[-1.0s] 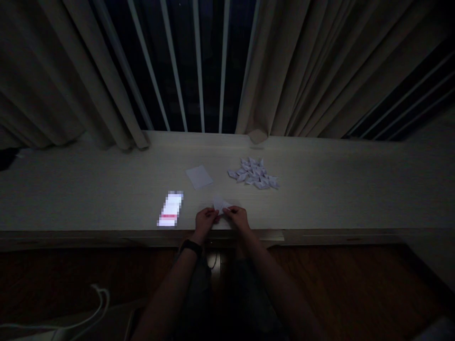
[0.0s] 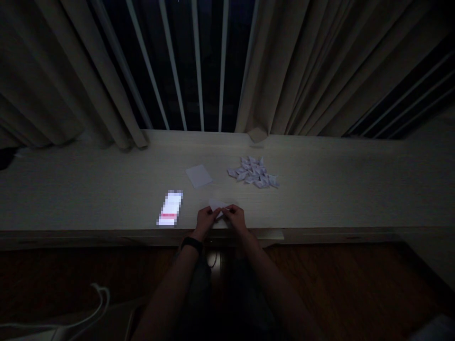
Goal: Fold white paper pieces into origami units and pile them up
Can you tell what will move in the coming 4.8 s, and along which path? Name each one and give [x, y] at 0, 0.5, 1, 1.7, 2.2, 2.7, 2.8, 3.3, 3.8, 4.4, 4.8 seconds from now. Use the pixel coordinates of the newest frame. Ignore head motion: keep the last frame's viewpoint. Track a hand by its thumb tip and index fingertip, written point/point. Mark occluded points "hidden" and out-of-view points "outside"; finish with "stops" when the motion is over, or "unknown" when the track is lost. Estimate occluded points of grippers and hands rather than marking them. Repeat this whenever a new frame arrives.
white paper being folded: [219, 209] [219, 210] [223, 215] stops
left hand: [221, 209]/[219, 211] [220, 210]/[218, 210] [219, 225]/[225, 217] [220, 227]/[225, 219] [220, 228]/[227, 218] [220, 228]/[227, 219] [220, 229]/[227, 219] [219, 228]/[227, 218] [219, 229]/[227, 219] stops
right hand: [224, 209]/[224, 211] [224, 210]/[224, 211] [229, 212]/[229, 207] [228, 221]/[224, 216] [228, 222]/[224, 215] [228, 222]/[224, 216] [228, 222]/[224, 215] [228, 221]/[224, 215] [228, 222]/[224, 215] [229, 225]/[224, 219] [233, 219]/[230, 213]

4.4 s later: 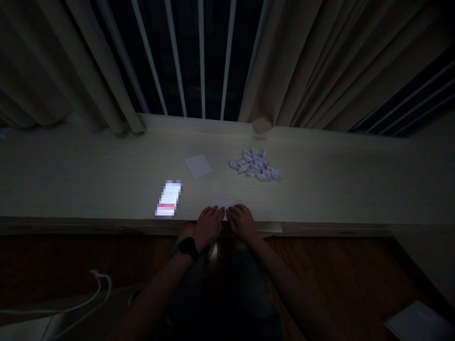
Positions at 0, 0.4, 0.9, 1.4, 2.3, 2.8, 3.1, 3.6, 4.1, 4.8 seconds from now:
right hand: [229, 217]/[225, 211] [234, 212]/[231, 206] [230, 212]/[230, 214] [231, 212]/[230, 211] [226, 215]/[225, 213] [230, 213]/[228, 211] [233, 211]/[231, 210] [236, 207]/[234, 207] [232, 210]/[231, 210] [236, 205]/[236, 205]

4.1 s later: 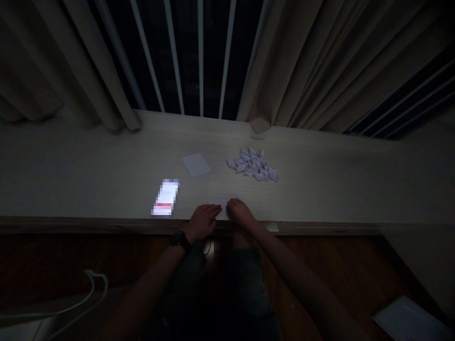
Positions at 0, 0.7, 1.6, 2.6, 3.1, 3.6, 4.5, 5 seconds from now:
right hand: [230, 209]/[229, 209] [234, 204]/[233, 204] [222, 213]/[227, 204] [223, 204]/[224, 201] [223, 201]/[225, 196] [224, 203]/[223, 197] [222, 206]/[219, 201] [221, 205]/[220, 205]

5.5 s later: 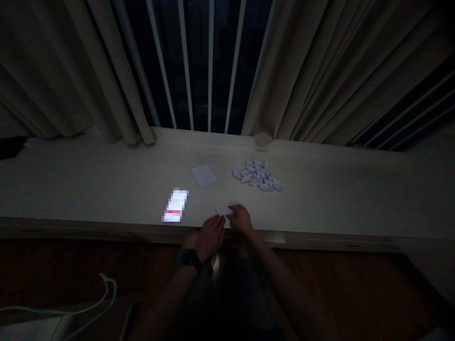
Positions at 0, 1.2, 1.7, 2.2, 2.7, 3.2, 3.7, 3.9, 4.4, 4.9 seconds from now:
left hand: [224, 230]/[228, 220] [222, 227]/[227, 219] [224, 221]/[229, 213] stops
right hand: [229, 214]/[229, 207] [227, 210]/[230, 207] [233, 214]/[233, 207] [234, 216]/[231, 210] [236, 211]/[234, 211] [237, 214]/[232, 209] [236, 220]/[230, 211] [232, 218]/[230, 207] [232, 219]/[229, 207] [232, 222]/[230, 209]

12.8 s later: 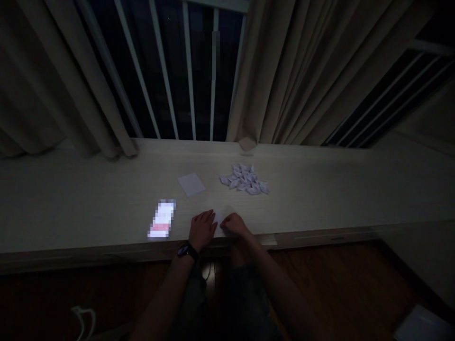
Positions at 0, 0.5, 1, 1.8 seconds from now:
right hand: [223, 226]/[223, 225] [218, 213]/[220, 211] [216, 208]/[219, 208] [225, 232]/[224, 234]

